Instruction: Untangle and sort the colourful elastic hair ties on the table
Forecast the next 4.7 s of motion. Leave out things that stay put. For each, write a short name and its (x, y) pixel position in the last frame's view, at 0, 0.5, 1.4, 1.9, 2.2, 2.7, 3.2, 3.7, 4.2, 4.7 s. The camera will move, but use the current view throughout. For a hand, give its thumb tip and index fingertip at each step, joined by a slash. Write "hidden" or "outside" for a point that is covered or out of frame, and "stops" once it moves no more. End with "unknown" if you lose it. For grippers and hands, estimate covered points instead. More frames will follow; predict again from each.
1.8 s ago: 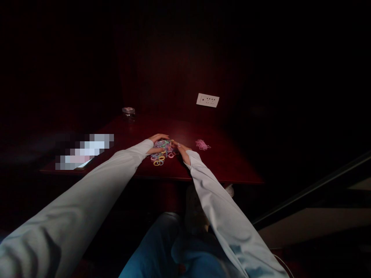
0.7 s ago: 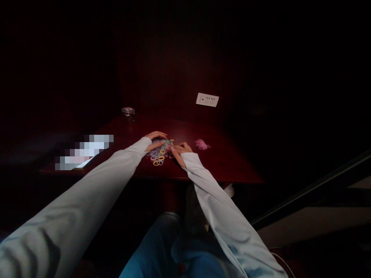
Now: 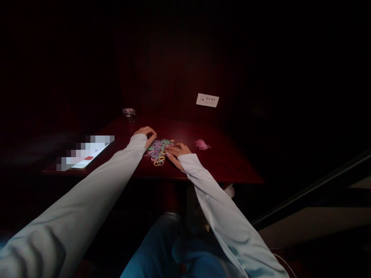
left hand: (155, 134)/(156, 137) (158, 136)/(159, 142) (161, 150)/(164, 147) (161, 150)/(163, 148) (163, 146)/(164, 146) (161, 150)/(163, 148) (162, 150)/(164, 148) (164, 149)/(163, 149) (165, 144)/(164, 145) (160, 146)/(163, 146)

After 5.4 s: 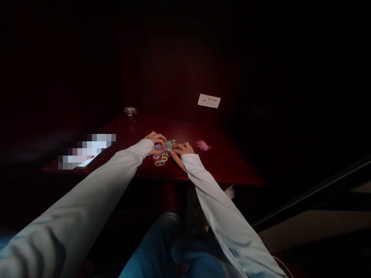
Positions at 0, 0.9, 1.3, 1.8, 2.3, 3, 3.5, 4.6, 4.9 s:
small pink hair tie: hidden (172, 148) (183, 142) (204, 145) hidden hidden hidden hidden hidden
left hand: (163, 151)/(163, 150) (169, 147)/(167, 147) (164, 137)/(163, 139) (158, 133)/(159, 137) (155, 128)/(159, 135) (154, 126)/(158, 134) (156, 127)/(158, 136) (161, 146)/(163, 149) (163, 147)/(164, 149)
right hand: (169, 151)/(167, 152) (170, 150)/(171, 147) (184, 142)/(184, 144) (205, 144)/(205, 147) (173, 149)/(172, 143) (161, 149)/(159, 145) (171, 141)/(169, 139) (170, 145)/(168, 140) (168, 150)/(167, 147)

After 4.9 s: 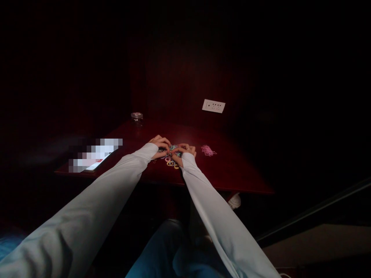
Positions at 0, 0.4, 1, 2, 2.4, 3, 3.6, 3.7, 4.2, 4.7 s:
small pink hair tie: hidden hidden hidden (173, 148) (178, 145) (206, 143) hidden hidden hidden hidden
left hand: (167, 151)/(168, 152) (168, 152)/(169, 152) (171, 153)/(168, 153) (169, 147)/(167, 147) (168, 143)/(166, 149) (166, 140)/(167, 146) (165, 140)/(168, 141) (165, 139)/(167, 141) (156, 132)/(159, 132) (162, 137)/(163, 137)
right hand: (172, 153)/(171, 151) (173, 155)/(172, 151) (173, 155)/(172, 152) (173, 148)/(173, 148) (178, 144)/(177, 145) (207, 142)/(206, 145) (222, 144)/(217, 145) (216, 143)/(211, 143) (172, 165)/(172, 146) (181, 148)/(184, 141)

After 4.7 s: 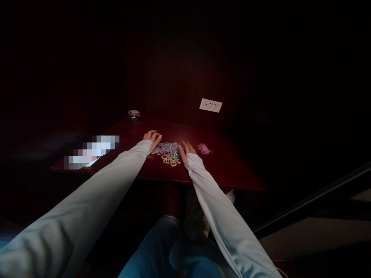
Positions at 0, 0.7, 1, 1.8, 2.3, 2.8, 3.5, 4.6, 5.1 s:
left hand: (159, 136)/(160, 136) (163, 133)/(172, 140) (157, 129)/(165, 139) (157, 129)/(159, 141) (160, 131)/(160, 143) (161, 133)/(159, 144) (162, 137)/(160, 144) (171, 151)/(170, 150) (171, 150)/(170, 149)
right hand: (178, 147)/(181, 140) (172, 148)/(175, 140) (164, 161)/(162, 150) (164, 153)/(162, 151) (172, 150)/(169, 146) (174, 149)/(171, 146) (171, 149)/(170, 147) (173, 145)/(173, 147) (173, 146)/(174, 148)

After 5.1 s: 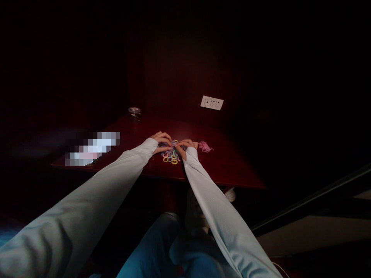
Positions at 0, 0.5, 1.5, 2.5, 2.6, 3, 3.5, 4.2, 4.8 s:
small pink hair tie: (175, 144) (180, 142) (185, 140) hidden hidden hidden hidden hidden hidden
left hand: (172, 148)/(171, 147) (172, 145)/(170, 146) (171, 145)/(169, 146) (170, 146)/(168, 148) (170, 145)/(168, 148) (165, 137)/(167, 138) (157, 127)/(171, 133) (171, 146)/(175, 142) (172, 155)/(176, 142)
right hand: (174, 143)/(174, 146) (180, 139)/(176, 144) (187, 140)/(187, 143) (213, 142)/(211, 146) (216, 142)/(213, 145) (214, 139)/(208, 141) (179, 142)/(177, 144) (177, 144)/(174, 156) (179, 144)/(170, 150)

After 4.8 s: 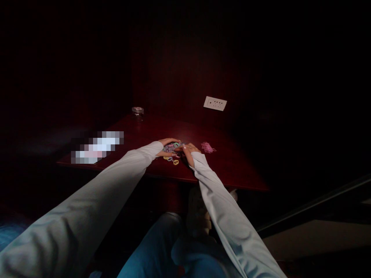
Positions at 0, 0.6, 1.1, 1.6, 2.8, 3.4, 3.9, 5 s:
left hand: (175, 155)/(179, 142) (173, 146)/(174, 141) (172, 144)/(173, 136) (169, 140)/(172, 134) (173, 148)/(176, 143) (171, 143)/(172, 142) (170, 139)/(170, 137) (165, 136)/(172, 136)
right hand: (182, 144)/(173, 150) (191, 138)/(181, 149) (193, 138)/(185, 151) (195, 139)/(188, 151) (184, 141)/(176, 149) (192, 139)/(183, 149) (200, 136)/(187, 147) (199, 136)/(185, 147)

